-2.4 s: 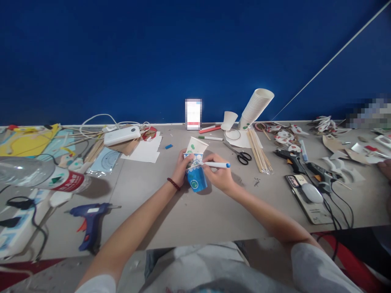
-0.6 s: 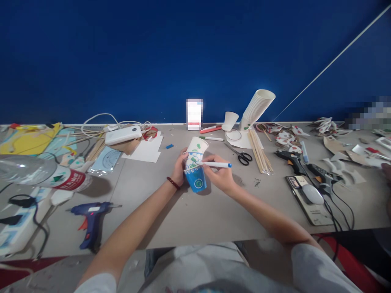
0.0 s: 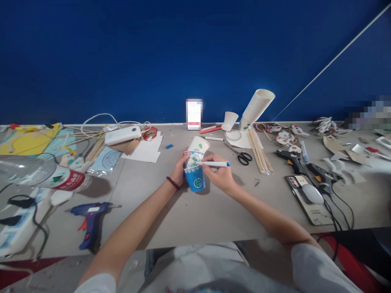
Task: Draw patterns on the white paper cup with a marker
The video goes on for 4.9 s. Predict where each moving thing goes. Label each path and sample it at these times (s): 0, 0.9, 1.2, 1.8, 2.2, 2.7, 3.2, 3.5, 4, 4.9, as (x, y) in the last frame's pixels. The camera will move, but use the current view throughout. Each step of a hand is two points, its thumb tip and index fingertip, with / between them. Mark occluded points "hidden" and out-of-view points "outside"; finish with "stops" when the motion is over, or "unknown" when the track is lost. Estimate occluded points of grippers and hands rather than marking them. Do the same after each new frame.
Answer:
right hand: (204, 165)/(202, 164) (205, 164)/(203, 163) (205, 165)/(204, 164) (207, 163)/(205, 163) (206, 164)/(204, 164) (206, 164)/(205, 164) (206, 164)/(205, 164) (205, 166)/(204, 166) (209, 160)/(209, 160) (205, 165)/(203, 165)

